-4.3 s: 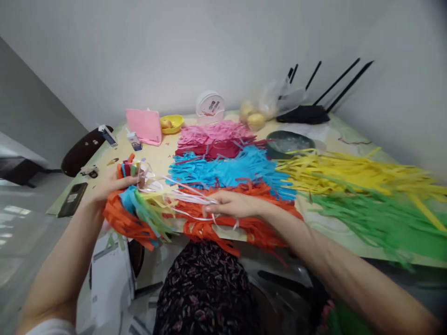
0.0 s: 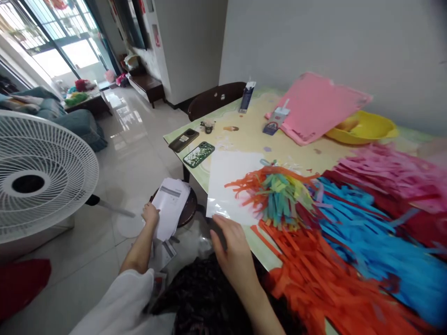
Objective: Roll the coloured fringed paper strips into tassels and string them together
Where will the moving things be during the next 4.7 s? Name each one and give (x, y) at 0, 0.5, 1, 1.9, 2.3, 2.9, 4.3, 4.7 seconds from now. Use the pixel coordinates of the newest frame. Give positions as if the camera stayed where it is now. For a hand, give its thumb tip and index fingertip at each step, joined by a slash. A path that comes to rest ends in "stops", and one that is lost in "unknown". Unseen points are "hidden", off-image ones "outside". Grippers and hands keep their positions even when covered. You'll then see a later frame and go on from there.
white printed packaging envelope: (168, 207) (169, 213) (339, 302) (351, 316) (356, 308) (355, 315) (332, 295) (327, 292)
left hand: (158, 208)/(153, 205) (156, 198)/(171, 195) (320, 229)/(329, 210) (337, 258)/(290, 235) (343, 270)/(322, 261) (340, 297)/(347, 270) (304, 238)/(294, 233) (298, 215)/(286, 227)
right hand: (215, 232)/(212, 218) (219, 240)/(221, 214) outside/(346, 302) outside/(329, 304) outside (371, 327)/(357, 321) (425, 319)/(369, 276) (408, 300)/(369, 284)

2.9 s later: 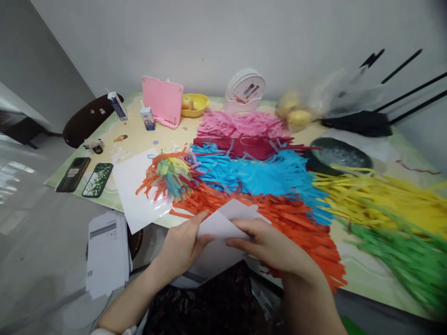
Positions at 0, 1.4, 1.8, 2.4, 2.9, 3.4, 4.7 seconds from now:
white printed packaging envelope: (220, 240) (207, 239) (206, 239) (203, 225) (208, 191) (214, 231) (212, 246)
left hand: (210, 236)/(209, 213) (179, 214)/(184, 210) (170, 200)/(174, 211) (165, 190)/(167, 202) (176, 193)/(183, 201) (192, 210)/(185, 199) (188, 210)/(183, 206)
right hand: (225, 241)/(224, 242) (227, 219)/(220, 207) (227, 211)/(223, 211) (233, 212)/(232, 227) (238, 210)/(232, 223) (243, 203)/(251, 191) (246, 218)/(250, 213)

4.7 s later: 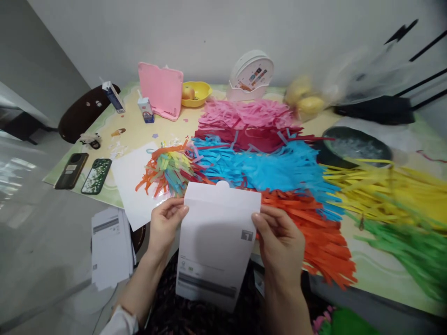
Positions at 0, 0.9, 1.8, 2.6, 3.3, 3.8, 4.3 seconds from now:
white printed packaging envelope: (215, 246) (212, 262) (213, 266) (212, 265) (197, 241) (190, 245) (180, 247)
left hand: (189, 208)/(184, 203) (192, 213)/(206, 205) (207, 215)/(211, 215) (197, 209)/(199, 211) (157, 173)/(161, 170) (178, 195)/(175, 212) (199, 196)/(191, 201)
right hand: (252, 216)/(256, 210) (229, 221)/(220, 222) (227, 220)/(223, 221) (229, 217)/(224, 216) (218, 206)/(216, 206) (222, 220)/(217, 216) (199, 225)/(201, 203)

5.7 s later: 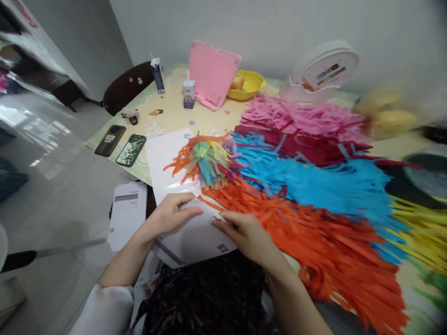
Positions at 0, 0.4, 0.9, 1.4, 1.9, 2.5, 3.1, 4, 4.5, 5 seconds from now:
multicoloured paper tassel bundle: (208, 160) (208, 160) (208, 160) (208, 160) (208, 160) (208, 160) (208, 160) (211, 157) (225, 183) (215, 210)
white printed packaging envelope: (196, 237) (131, 227) (124, 216) (121, 219) (146, 229) (182, 220) (161, 215) (136, 181) (163, 173) (165, 171)
left hand: (204, 208)/(201, 212) (156, 219)/(158, 224) (163, 212)/(164, 213) (162, 209)/(164, 211) (150, 212)/(153, 216) (170, 191)/(172, 196) (119, 177)/(126, 174) (128, 181)/(113, 173) (163, 177)/(151, 163) (214, 182)/(213, 179)
right hand: (210, 220)/(217, 234) (185, 205)/(184, 207) (172, 199)/(165, 199) (170, 199)/(162, 198) (188, 187)/(198, 177) (195, 197)/(207, 184) (188, 229)/(182, 202) (202, 161)/(194, 153) (244, 195)/(225, 171) (218, 229)/(207, 209)

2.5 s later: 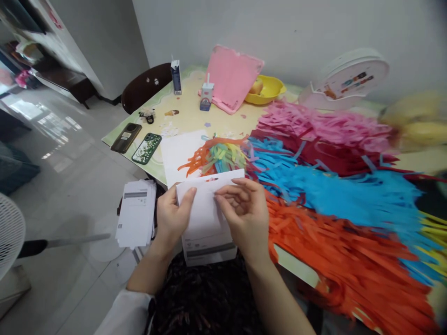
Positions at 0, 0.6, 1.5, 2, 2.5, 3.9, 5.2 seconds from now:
multicoloured paper tassel bundle: (223, 157) (223, 157) (229, 159) (249, 184) (241, 211) (250, 232) (209, 205)
white printed packaging envelope: (208, 219) (183, 212) (153, 177) (182, 171) (188, 168) (188, 168) (184, 166)
left hand: (192, 189)/(193, 194) (141, 171)/(145, 169) (145, 177)/(131, 168) (182, 175)/(170, 161) (239, 182)/(235, 181) (245, 200)/(255, 201) (192, 195)/(199, 185)
right hand: (219, 197)/(232, 184) (209, 229)/(204, 201) (218, 162)/(210, 153) (266, 198)/(249, 173) (241, 231)/(230, 209) (251, 234)/(244, 215) (209, 217)/(205, 198)

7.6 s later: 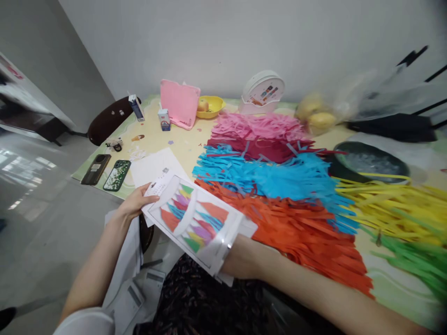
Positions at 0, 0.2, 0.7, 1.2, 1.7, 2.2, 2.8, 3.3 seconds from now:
white printed packaging envelope: (197, 221) (191, 180) (241, 224) (243, 235) (232, 242) (236, 248) (239, 249) (248, 261)
left hand: (160, 200)/(161, 188) (158, 195)/(156, 186) (218, 250)/(212, 224) (224, 251)/(219, 234) (225, 262)/(220, 239) (231, 272)/(223, 247) (231, 274)/(224, 251) (235, 293)/(227, 255)
right hand: (213, 250)/(207, 241) (265, 209)/(267, 182) (252, 240)/(254, 222) (282, 222)/(289, 202) (238, 215)/(228, 213) (236, 220)/(234, 227) (238, 221)/(235, 226) (265, 263)/(247, 276)

